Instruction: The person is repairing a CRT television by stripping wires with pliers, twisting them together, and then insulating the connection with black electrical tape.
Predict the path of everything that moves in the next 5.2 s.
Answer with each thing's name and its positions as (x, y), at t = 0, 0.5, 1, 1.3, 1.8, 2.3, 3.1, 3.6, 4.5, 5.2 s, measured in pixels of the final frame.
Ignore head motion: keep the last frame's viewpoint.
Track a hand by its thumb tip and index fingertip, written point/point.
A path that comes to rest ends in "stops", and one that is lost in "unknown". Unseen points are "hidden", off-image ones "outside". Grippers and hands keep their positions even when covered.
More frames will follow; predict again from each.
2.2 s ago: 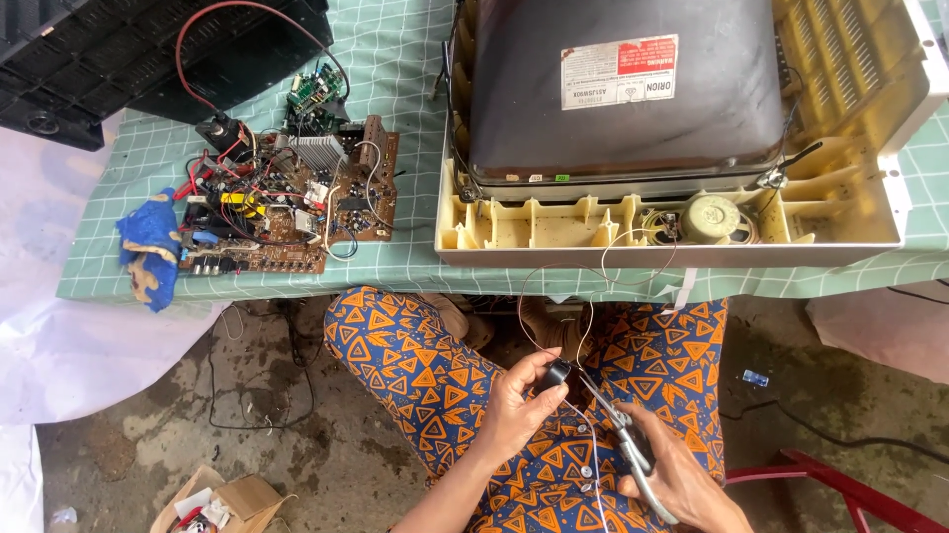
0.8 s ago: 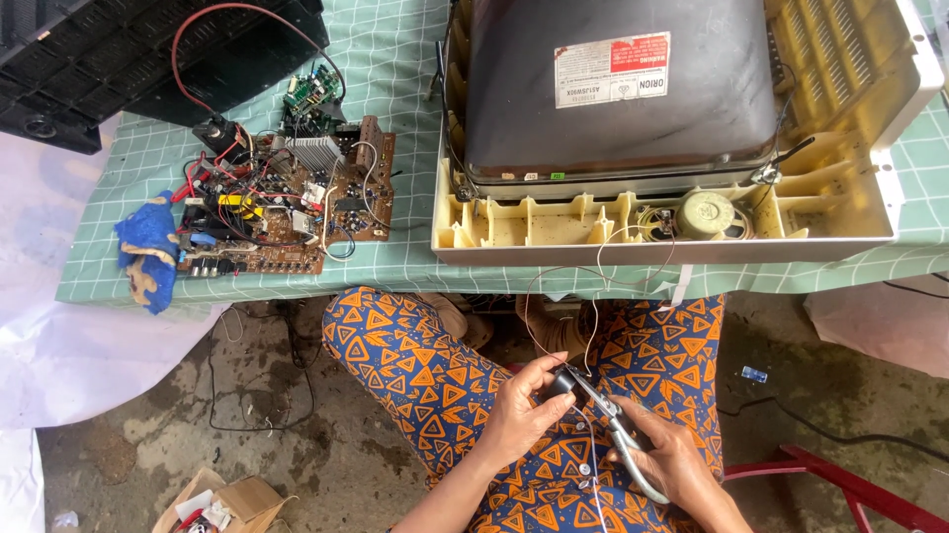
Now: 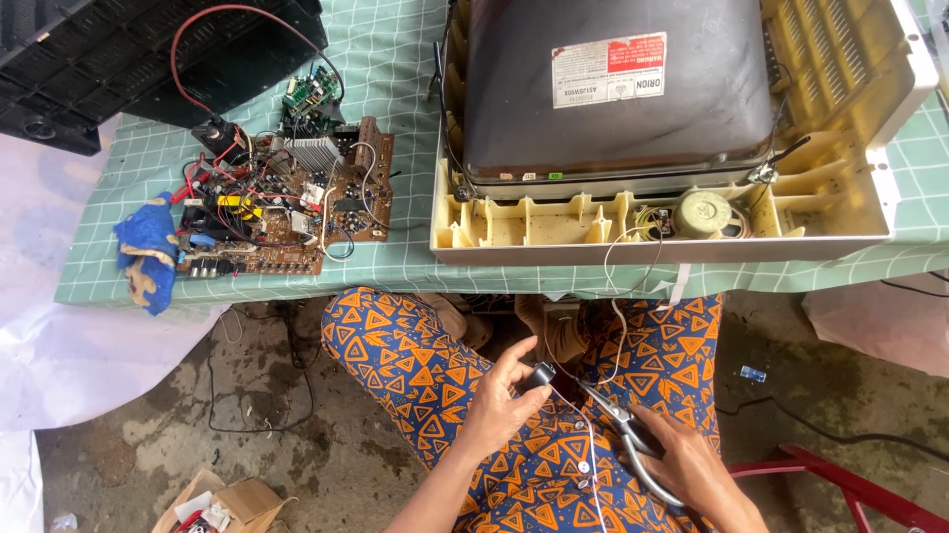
grey-handled scissors: (629, 437) (656, 432) (633, 418) (629, 418) (635, 427) stops
black electrical tape roll: (538, 376) (542, 372) (565, 378) (577, 381) (619, 390) (828, 345) (894, 185) stops
thin cream speaker wire: (617, 308) (617, 308) (617, 308) (617, 308) (617, 308) (617, 308) (617, 308) (617, 308) (616, 302) (627, 236)
thin brown speaker wire: (652, 266) (652, 266) (652, 266) (652, 266) (652, 266) (652, 266) (652, 266) (553, 310) (537, 314) (586, 215)
white cable: (592, 449) (594, 451) (596, 459) (597, 464) hidden hidden (589, 440) (590, 447) (589, 467) (559, 448)
left hand: (548, 390)/(535, 339) (551, 386)/(547, 345) (574, 398)/(570, 354) (588, 405)/(579, 353) (624, 410)/(613, 357) (675, 416)/(668, 357) (569, 349)/(564, 337) (586, 344)/(590, 345) (611, 380)/(608, 370) (603, 281)/(612, 281)
right hand: (622, 452)/(627, 406) (656, 464)/(662, 404) (648, 444)/(633, 408) (636, 429)/(631, 399) (636, 395)/(635, 365) (824, 371)/(870, 360) outside (659, 357)/(654, 343) (620, 383)/(620, 370) (650, 368)/(660, 341)

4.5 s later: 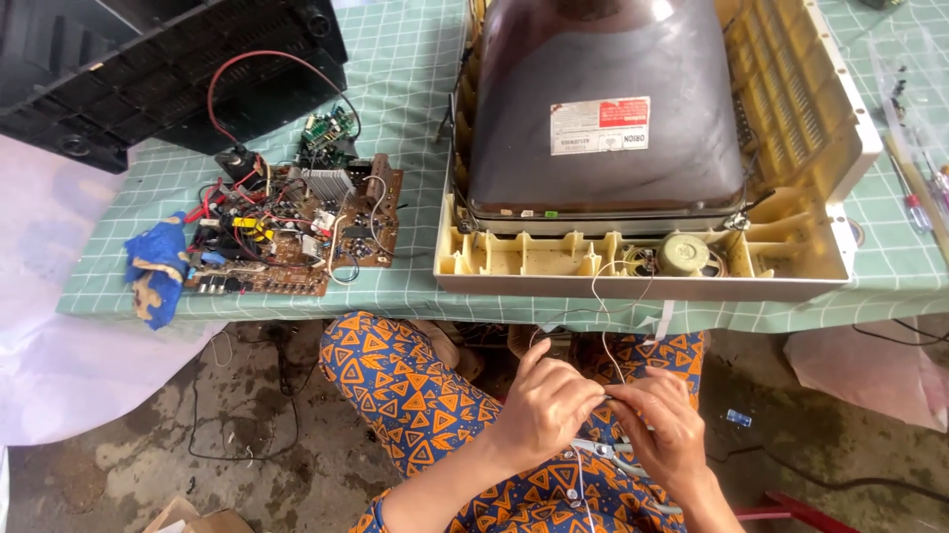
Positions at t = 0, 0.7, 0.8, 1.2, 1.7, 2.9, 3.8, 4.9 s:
thin cream speaker wire: (607, 326) (617, 262) (637, 236) (704, 147) (685, 158) (631, 109) (620, 311) (609, 327)
thin brown speaker wire: (534, 335) (582, 247) (587, 237) (608, 199) (601, 197) (583, 183) (577, 348) (533, 346)
white cable: (580, 481) (553, 457) (553, 457) (553, 457) (553, 457) (553, 457) (553, 457) (584, 471)
left hand: (601, 401)/(599, 391) (595, 304)/(603, 304) (603, 226)/(609, 226) (643, 82)/(627, 91) (618, 80)/(609, 86) (553, 54)/(558, 64) (593, 328)/(594, 326) (594, 404)/(592, 402)
right hand: (610, 405)/(610, 392) (636, 386)/(646, 361) (607, 404)/(615, 384) (459, 442)/(473, 392) (456, 391)/(449, 371) (501, 384)/(486, 382) (662, 365)/(678, 343) (602, 408)/(600, 401)

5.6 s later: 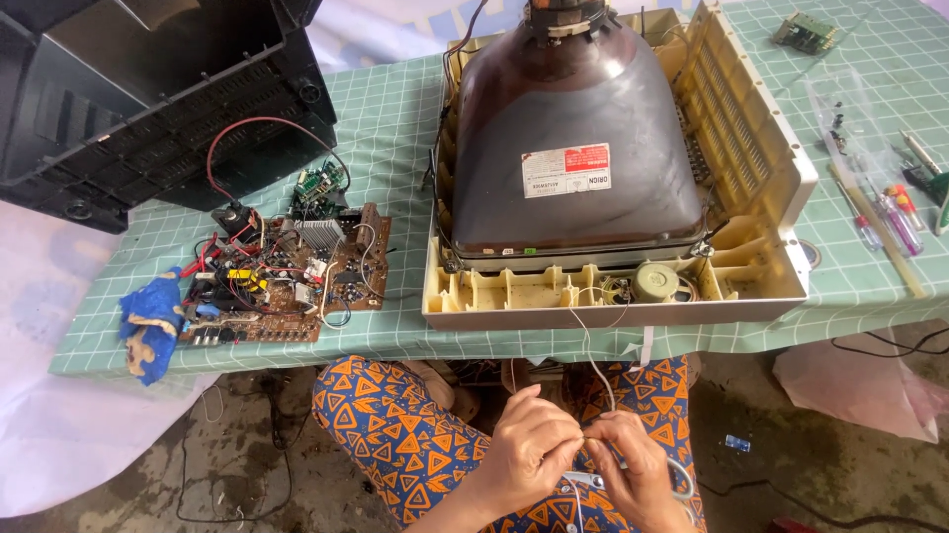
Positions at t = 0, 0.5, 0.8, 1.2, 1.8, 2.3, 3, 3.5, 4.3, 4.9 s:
thin cream speaker wire: (590, 355) (582, 364) (542, 357) (527, 350) (530, 356) (531, 356) (542, 355) (544, 355) (545, 353) (557, 359)
thin brown speaker wire: (515, 373) (525, 390) (527, 380) (610, 394) (666, 343) (668, 344) (652, 357) (651, 371) (664, 362) (609, 352)
white cable: (575, 499) (573, 487) (571, 485) (545, 460) (567, 478) (566, 478) (569, 491) stops
left hand: (583, 439)/(579, 440) (526, 395)/(548, 389) (548, 415)/(563, 430) (508, 400)/(527, 403) (511, 410)/(530, 412) (519, 423)/(504, 392) (562, 438)/(557, 435) (568, 445)/(566, 439) (571, 435)/(565, 435) (570, 443)/(569, 448)
right hand: (590, 442)/(588, 438) (601, 459)/(589, 456) (593, 467)/(582, 465) (565, 472)/(559, 449) (575, 449)/(563, 445) (576, 448)/(567, 439) (586, 444)/(573, 442) (587, 439)/(586, 453) (587, 437)/(583, 434) (587, 442)/(582, 435)

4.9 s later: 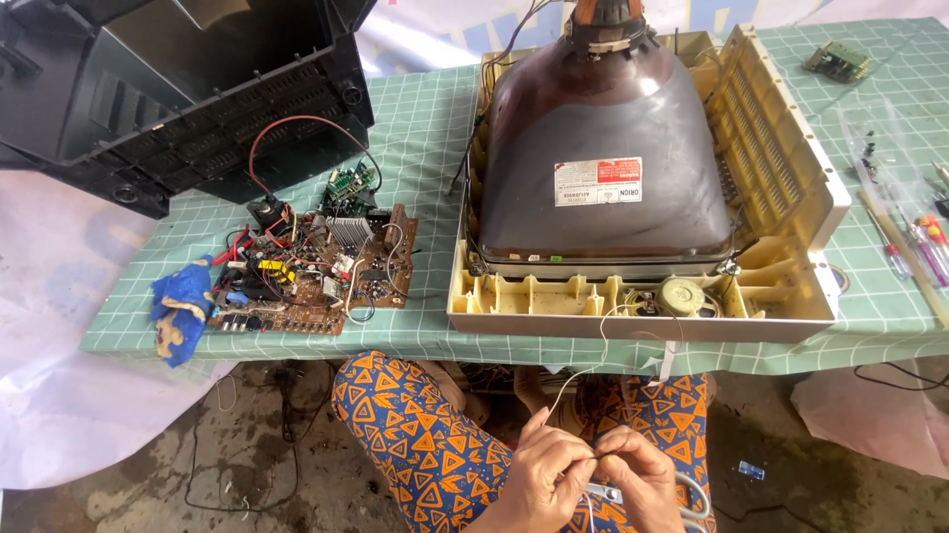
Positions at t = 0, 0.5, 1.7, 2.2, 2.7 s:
grey-handled scissors: (615, 495) (615, 495) (615, 495) (615, 495) (627, 478)
thin cream speaker wire: (578, 373) (591, 373) (594, 361) stops
left hand: (590, 458)/(588, 463) (590, 457)/(586, 469) (602, 475)/(593, 465) (615, 496)/(602, 492) (615, 484)/(597, 483)
right hand: (604, 458)/(600, 452) (601, 463)/(603, 457) (680, 387)/(674, 380) (632, 432)/(631, 408) (623, 486)/(626, 478)

